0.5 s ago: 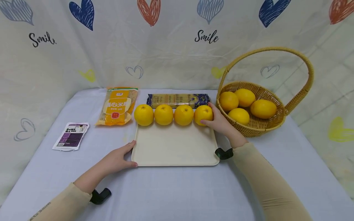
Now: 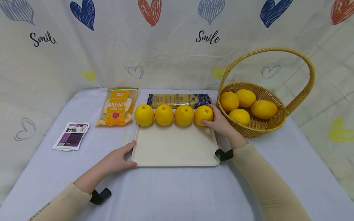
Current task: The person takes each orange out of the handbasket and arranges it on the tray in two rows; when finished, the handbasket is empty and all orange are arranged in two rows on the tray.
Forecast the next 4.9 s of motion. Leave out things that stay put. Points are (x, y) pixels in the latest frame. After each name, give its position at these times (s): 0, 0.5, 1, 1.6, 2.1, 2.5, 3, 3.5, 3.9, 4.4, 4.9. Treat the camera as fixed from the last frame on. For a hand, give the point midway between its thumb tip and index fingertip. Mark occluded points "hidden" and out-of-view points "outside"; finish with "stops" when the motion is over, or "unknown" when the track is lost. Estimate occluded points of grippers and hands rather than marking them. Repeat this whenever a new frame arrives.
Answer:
orange: (239, 118) (239, 118) (239, 118) (239, 118) (239, 117) (243, 114) (238, 105) (232, 105) (225, 111) (216, 113) (201, 112)

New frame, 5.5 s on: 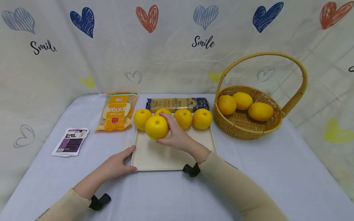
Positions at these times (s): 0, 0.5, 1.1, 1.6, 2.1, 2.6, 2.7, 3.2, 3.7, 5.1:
orange: (157, 127) (146, 133) (142, 138) stops
right hand: (162, 127) (151, 133) (147, 136) (147, 135) (148, 135) (156, 134) (163, 126) (223, 86) (232, 100) (237, 99)

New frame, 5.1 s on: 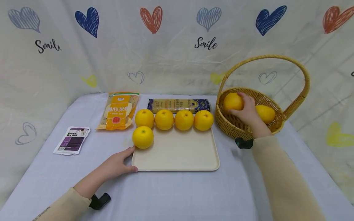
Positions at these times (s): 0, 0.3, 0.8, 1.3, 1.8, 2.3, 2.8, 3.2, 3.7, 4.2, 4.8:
orange: (233, 103) (236, 102) (238, 102) (233, 103) (219, 110) (192, 119) (170, 128) (164, 136) stops
right hand: (239, 101) (244, 99) (245, 100) (240, 101) (225, 107) (197, 117) (176, 128) (170, 135) (170, 136) (170, 135) (188, 124)

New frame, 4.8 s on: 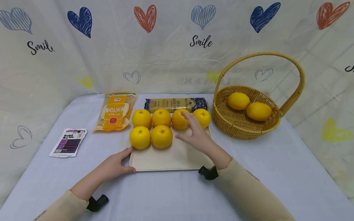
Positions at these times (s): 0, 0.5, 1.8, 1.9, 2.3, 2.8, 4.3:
orange: (259, 112) (255, 110) (254, 109) (254, 109) (254, 110) (254, 107) (222, 113)
right hand: (185, 123) (251, 101) (258, 108) (258, 108) (258, 106) (259, 102) (229, 110)

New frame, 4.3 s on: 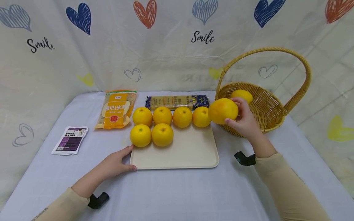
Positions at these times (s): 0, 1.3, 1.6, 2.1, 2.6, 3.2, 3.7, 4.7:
orange: (223, 111) (207, 116) (205, 121) (202, 124) (194, 129) (185, 136) stops
right hand: (232, 109) (214, 115) (211, 116) (207, 120) (199, 126) (196, 130) (193, 133) (188, 137)

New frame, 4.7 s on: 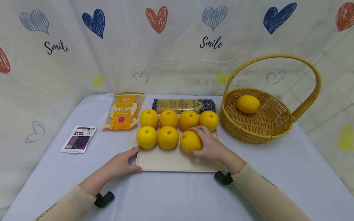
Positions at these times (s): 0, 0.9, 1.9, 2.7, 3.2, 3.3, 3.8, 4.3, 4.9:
right hand: (194, 140) (196, 138) (196, 137) (221, 116) (256, 102) (255, 103) (255, 102) (254, 109) (253, 108)

